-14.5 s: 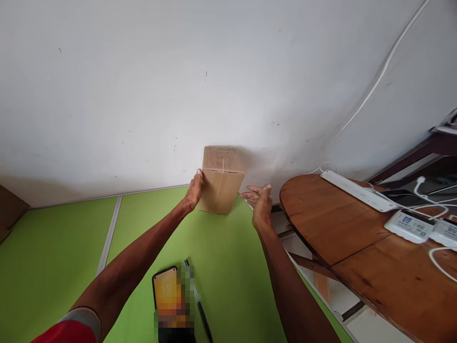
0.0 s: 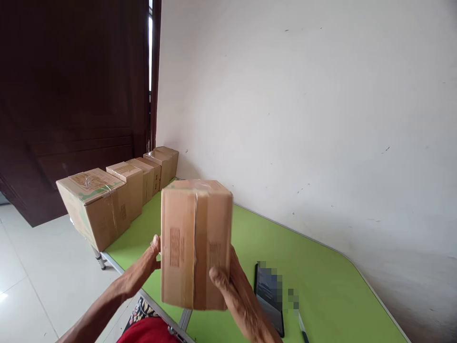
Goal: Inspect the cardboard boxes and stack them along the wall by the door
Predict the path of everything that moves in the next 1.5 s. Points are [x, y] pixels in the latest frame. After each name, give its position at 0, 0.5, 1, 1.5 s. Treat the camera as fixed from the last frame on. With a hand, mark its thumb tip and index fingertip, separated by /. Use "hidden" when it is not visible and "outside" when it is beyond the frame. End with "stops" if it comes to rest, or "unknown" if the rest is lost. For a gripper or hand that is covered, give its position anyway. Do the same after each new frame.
coconut-print cardboard box: [196, 245] [180, 196] [183, 183] [182, 171]
left hand: [152, 239]/[175, 236] [161, 183]/[169, 189] [175, 190]/[169, 190] [178, 183]/[174, 182]

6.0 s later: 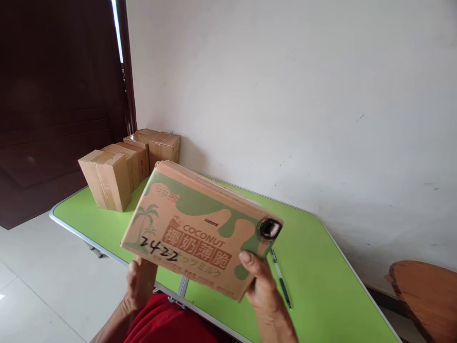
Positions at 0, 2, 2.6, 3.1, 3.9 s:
coconut-print cardboard box marked 2422: [200, 232] hidden [223, 274] [207, 279] [201, 278]
black and clear pen: [281, 278] [281, 278] [280, 276] [255, 261] [248, 262]
right hand: [244, 250]/[231, 219] [224, 227]/[219, 216] [277, 275]/[281, 287] [254, 262]/[247, 249] [236, 254]/[227, 249]

